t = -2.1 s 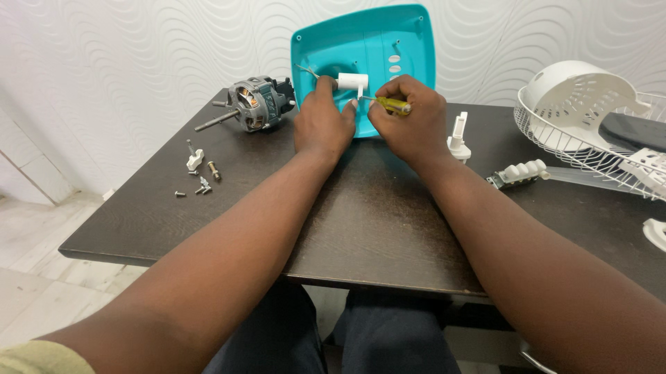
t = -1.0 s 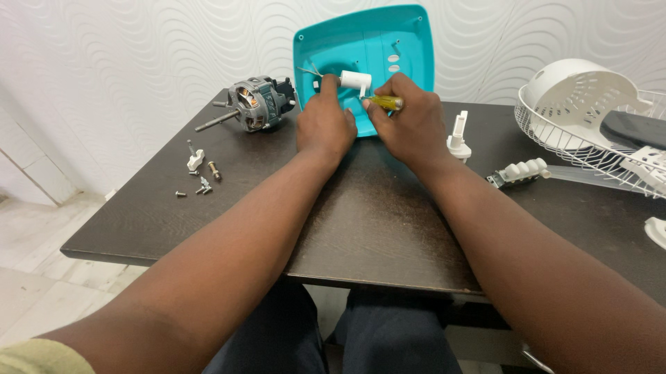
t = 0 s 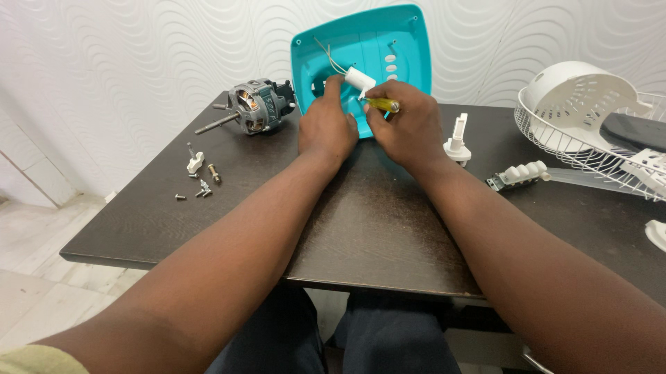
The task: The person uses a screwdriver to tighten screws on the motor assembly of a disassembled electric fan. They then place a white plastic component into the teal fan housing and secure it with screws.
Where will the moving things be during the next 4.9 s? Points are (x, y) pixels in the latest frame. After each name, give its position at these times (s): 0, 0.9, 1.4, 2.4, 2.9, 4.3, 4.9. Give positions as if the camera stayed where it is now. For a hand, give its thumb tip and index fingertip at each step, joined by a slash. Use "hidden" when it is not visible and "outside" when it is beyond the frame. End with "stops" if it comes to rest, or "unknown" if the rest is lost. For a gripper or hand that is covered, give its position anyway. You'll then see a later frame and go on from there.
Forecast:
yellow screwdriver: (381, 104) (387, 101) (390, 110) (389, 93) (392, 100) (400, 99) (388, 106)
left hand: (349, 118)/(338, 79) (366, 128)/(355, 128) (366, 132)/(351, 106) (367, 132)/(359, 93) stops
right hand: (367, 105)/(368, 94) (373, 101)/(378, 98) (370, 104)/(370, 96) (370, 92)/(381, 91) (370, 87)/(392, 112) (379, 80)/(392, 116) (377, 105)/(385, 105)

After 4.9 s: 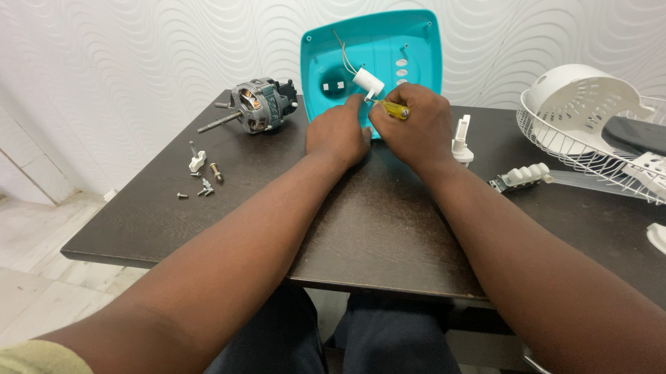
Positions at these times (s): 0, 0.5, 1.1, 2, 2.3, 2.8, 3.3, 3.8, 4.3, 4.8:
left hand: (369, 133)/(359, 99) (370, 134)/(359, 100) (370, 134)/(360, 99) (370, 134)/(359, 99) (370, 134)/(360, 99) (371, 135)/(359, 101) (372, 136)/(363, 99) (371, 134)/(357, 92) (371, 135)/(339, 75) (369, 131)/(335, 77)
right hand: (380, 107)/(388, 107) (375, 90)/(386, 110) (370, 97)/(383, 99) (374, 100)/(382, 93) (375, 95)/(397, 114) (372, 96)/(385, 99) (374, 94)/(396, 109) (379, 91)/(399, 112) (379, 94)/(398, 113) (368, 102)/(387, 99)

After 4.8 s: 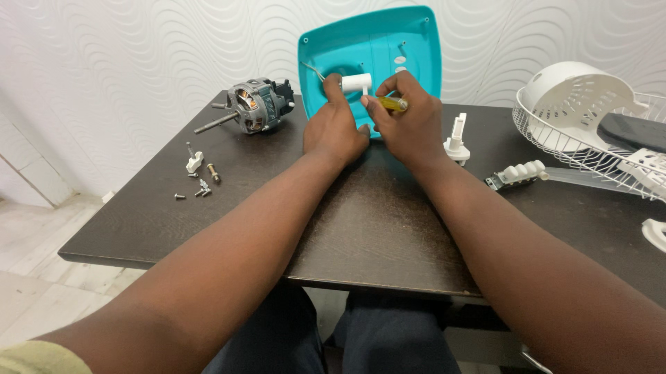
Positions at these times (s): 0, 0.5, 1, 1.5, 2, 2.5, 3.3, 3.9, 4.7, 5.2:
left hand: (365, 129)/(331, 75) (365, 132)/(344, 78) (365, 132)/(347, 73) (365, 133)/(350, 73) (364, 134)/(348, 73) (363, 133)/(348, 72) (365, 134)/(347, 72) (364, 132)/(344, 76) stops
right hand: (364, 100)/(383, 97) (364, 97)/(397, 116) (368, 99)/(382, 94) (364, 94)/(382, 102) (367, 89)/(397, 107) (363, 103)/(375, 95) (363, 94)/(390, 104) (366, 103)/(370, 91) (364, 95)/(377, 98) (378, 85)/(388, 83)

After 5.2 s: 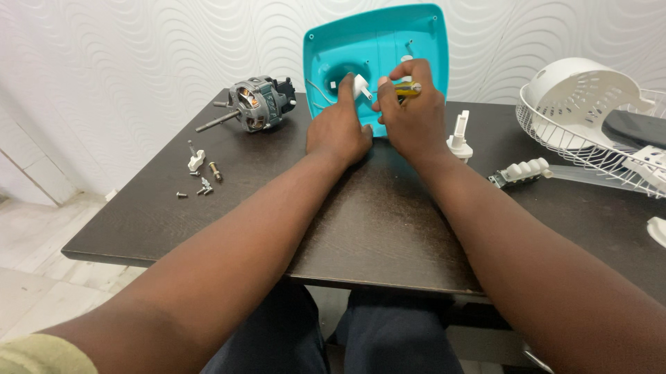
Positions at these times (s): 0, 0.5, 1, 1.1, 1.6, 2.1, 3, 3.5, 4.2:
left hand: (367, 131)/(345, 74) (369, 132)/(348, 71) (370, 130)/(347, 77) (370, 128)/(350, 87) (377, 134)/(368, 134) (377, 138)/(368, 136) stops
right hand: (383, 83)/(393, 80) (384, 95)/(390, 90) (381, 93)/(392, 90) (380, 92)/(391, 91) (375, 92)/(387, 91) (377, 94)/(387, 92) (377, 92)/(389, 87) (374, 93)/(385, 85) (375, 90)/(401, 101)

